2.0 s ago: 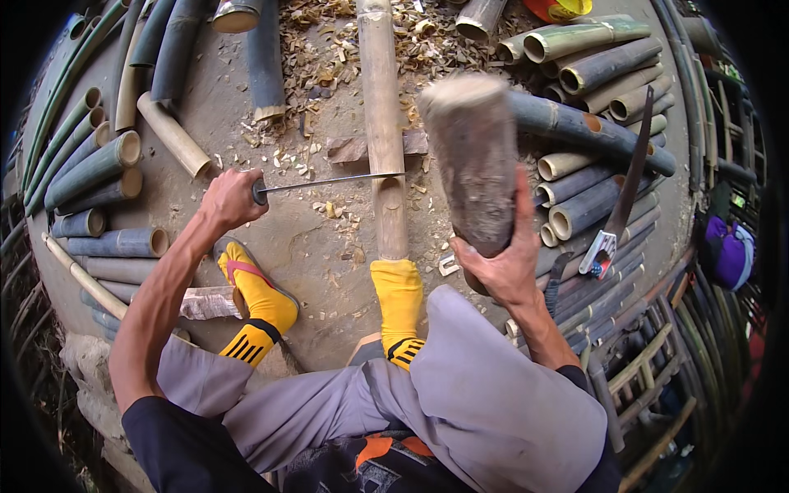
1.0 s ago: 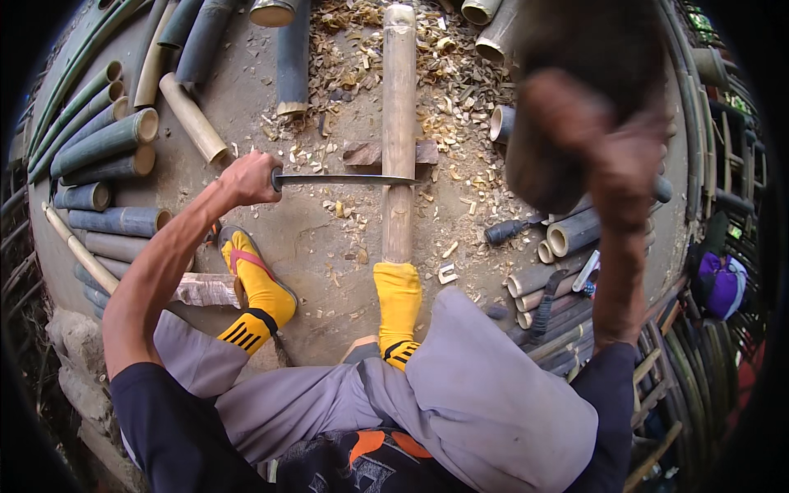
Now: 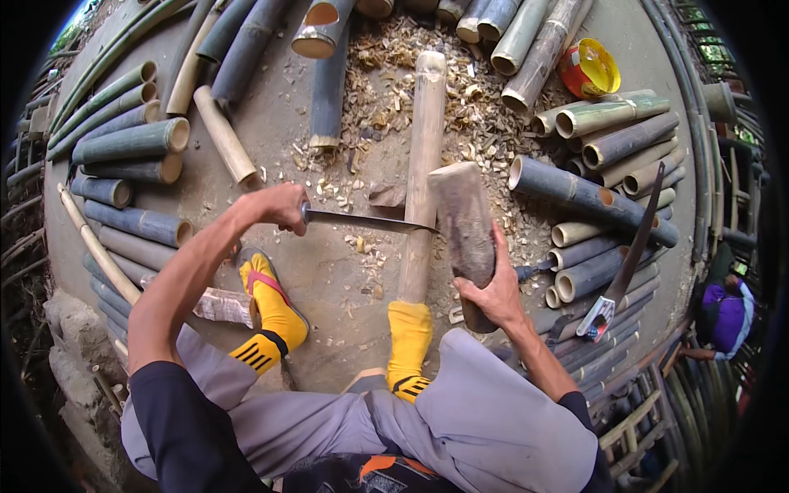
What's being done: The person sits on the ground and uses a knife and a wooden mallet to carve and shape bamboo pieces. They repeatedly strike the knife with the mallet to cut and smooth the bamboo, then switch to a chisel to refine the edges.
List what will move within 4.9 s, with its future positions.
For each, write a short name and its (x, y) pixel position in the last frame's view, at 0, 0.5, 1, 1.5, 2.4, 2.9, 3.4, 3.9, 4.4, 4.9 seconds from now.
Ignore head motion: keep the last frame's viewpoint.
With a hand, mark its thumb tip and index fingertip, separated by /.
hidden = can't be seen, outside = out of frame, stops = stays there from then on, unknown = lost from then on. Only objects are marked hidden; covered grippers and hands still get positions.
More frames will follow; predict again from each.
long knife with grey handle: (360, 221) (354, 223) (348, 231) (360, 262) (358, 253) (359, 247) (363, 244) (349, 234) (305, 174) (363, 220)
wooden log mallet: (469, 237) (469, 271) (472, 270) (492, 275) (403, 368) (404, 291) (412, 371) (419, 270) (523, 253) (508, 257)
left hand: (298, 233)/(295, 222) (301, 245)/(297, 227) (301, 250)/(295, 237) (299, 257)/(298, 247) (296, 240)/(300, 231) (294, 234)/(300, 225) (300, 229)/(305, 222) (293, 238)/(296, 225) (314, 203)/(308, 187) (307, 225)/(301, 214)
right hand: (461, 279)/(495, 221) (457, 308)/(491, 277) (460, 304)/(487, 280) (470, 307)/(503, 280) (449, 338)/(439, 320) (444, 317)/(442, 283) (446, 326)/(437, 316) (453, 307)/(459, 259) (504, 284)/(532, 256) (489, 290)/(531, 250)

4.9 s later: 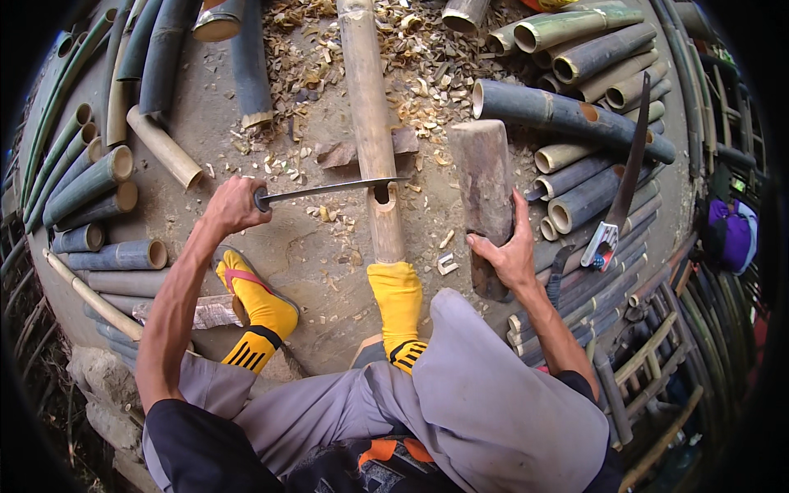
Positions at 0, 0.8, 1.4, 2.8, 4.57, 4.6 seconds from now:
long knife with grey handle: (320, 190) (318, 189) (336, 208) (327, 217) (326, 193) (326, 192)
wooden log mallet: (485, 197) (389, 177) (487, 206) (389, 334) (465, 191) (463, 193)
left hand: (264, 211)/(256, 202) (265, 212)/(261, 200) (276, 227)/(272, 211) (261, 223)/(260, 212) (273, 216)/(268, 201) (273, 217)/(269, 201)
right hand: (470, 239)/(511, 184) (427, 227)/(415, 156) (467, 245)/(510, 192) (433, 295)/(402, 273) (454, 237)/(483, 191) (450, 240)/(479, 195)

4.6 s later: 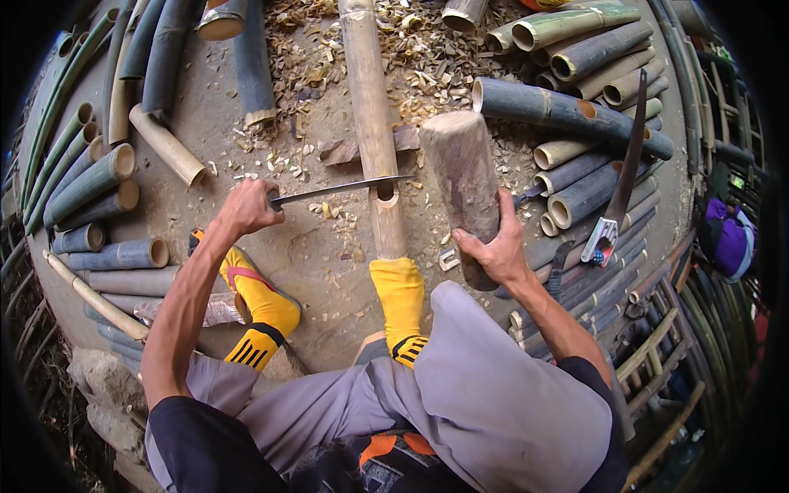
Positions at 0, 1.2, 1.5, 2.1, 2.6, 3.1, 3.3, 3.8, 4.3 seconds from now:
long knife with grey handle: (330, 190) (335, 220) (325, 207) (335, 212) (311, 173) (365, 171) (335, 186) (331, 190) (336, 222)
wooden log mallet: (466, 190) (476, 226) (405, 221) (471, 229) (435, 216) (473, 251) (485, 225) (456, 215) (479, 212)
left hand: (278, 214)/(273, 198) (272, 225)/(275, 214) (276, 222)/(278, 208) (272, 215)/(275, 209) (310, 217)/(303, 217) (316, 215)/(313, 198) (284, 215)/(280, 199) (276, 215)/(273, 202) (273, 225)/(272, 214)
right hand: (454, 236)/(482, 192) (455, 275)/(495, 222) (416, 266)/(435, 219) (454, 277)/(490, 233) (426, 264)/(452, 224) (457, 289)/(484, 263) (468, 262)/(499, 227) (454, 249)/(479, 207) (456, 261)/(488, 216)

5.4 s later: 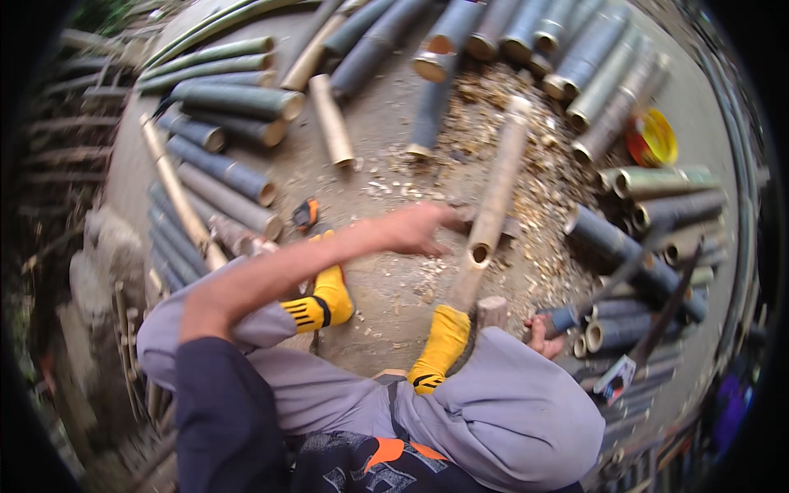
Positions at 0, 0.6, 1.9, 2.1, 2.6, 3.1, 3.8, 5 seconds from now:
long knife with grey handle: (604, 292) (547, 236) (542, 257) (532, 267) (514, 258) (512, 258) (543, 261) (384, 227)
short pale bamboo tube: (330, 120) (330, 120) (330, 120) (330, 120) (330, 120) (330, 120) (339, 140) (283, 256)
notched whitish wooden block: (240, 239) (252, 240) (377, 237) (374, 249) (371, 251) (377, 246) stops
left hand: (447, 258)/(463, 224) (275, 266)/(278, 238) (361, 284)/(337, 246) (356, 296)/(337, 258) (365, 308)/(346, 278) (305, 286)/(302, 265) (362, 171)/(371, 162) (258, 221)/(250, 213)
right hand: (538, 320)/(549, 312) (499, 283)/(514, 275) (488, 325)/(515, 310) (482, 334)/(510, 317) (479, 322)/(502, 305) (478, 324)/(503, 309) (494, 331)/(519, 319) (400, 309)/(420, 288)

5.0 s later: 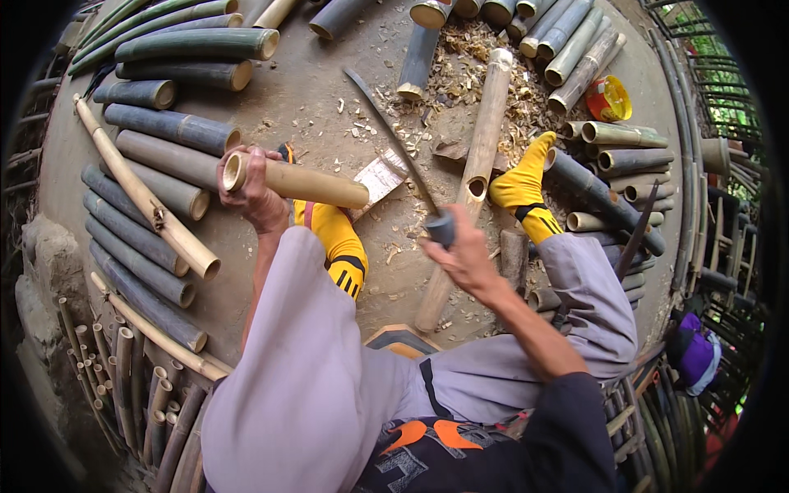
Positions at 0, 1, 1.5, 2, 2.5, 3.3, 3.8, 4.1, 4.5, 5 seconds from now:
long knife with grey handle: (401, 154) (398, 131) (387, 146) (368, 170) (369, 172) (367, 176) (359, 171) (390, 137) (400, 141) (398, 131)
short pale bamboo tube: (298, 182) (314, 177) (315, 185) (315, 189) (314, 185) (315, 193) (312, 193) stops
left hand: (257, 147)/(242, 140) (274, 153)/(261, 148) (269, 175)/(257, 159) (274, 187)/(259, 163) (263, 160)/(248, 149) (268, 194)/(255, 174) (262, 190)/(243, 180) (263, 190)/(243, 177) (269, 196)/(249, 178) (253, 179)/(236, 172)
right hand: (424, 240)/(441, 216) (386, 222)/(407, 203) (376, 226)/(393, 210) (378, 234)/(390, 225) (383, 232)/(397, 223) (383, 233)/(396, 224) (378, 229)/(391, 216) (382, 228)/(400, 216) (390, 223)/(406, 215) (383, 224)/(402, 210)

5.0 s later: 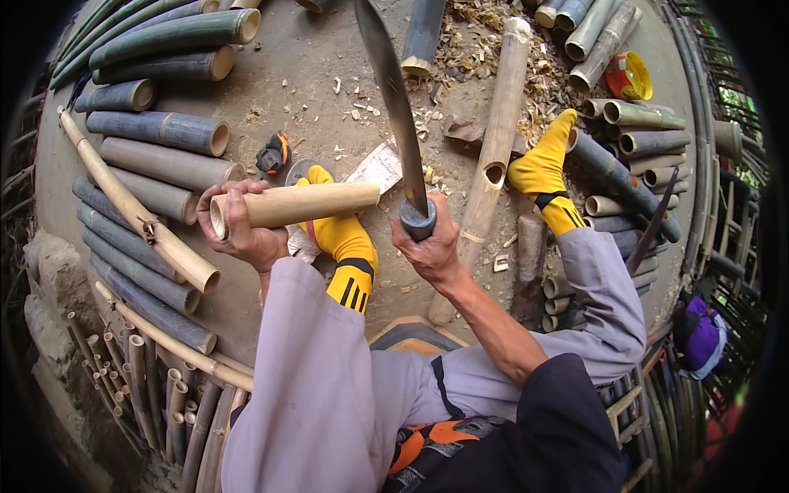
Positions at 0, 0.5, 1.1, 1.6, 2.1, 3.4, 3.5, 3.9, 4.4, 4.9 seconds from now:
long knife with grey handle: (399, 113) (386, 183) (365, 151) (381, 127) (394, 103) (383, 121) (404, 108) (402, 121) (387, 128) (368, 154)
left hand: (234, 192)/(215, 185) (253, 181)/(228, 175) (257, 196)/(230, 174) (265, 214)/(239, 184) (239, 207)/(210, 188) (249, 201)/(224, 190) (255, 206)/(229, 192) (261, 228)/(235, 207) (235, 204)/(210, 201) (251, 228)/(221, 214)

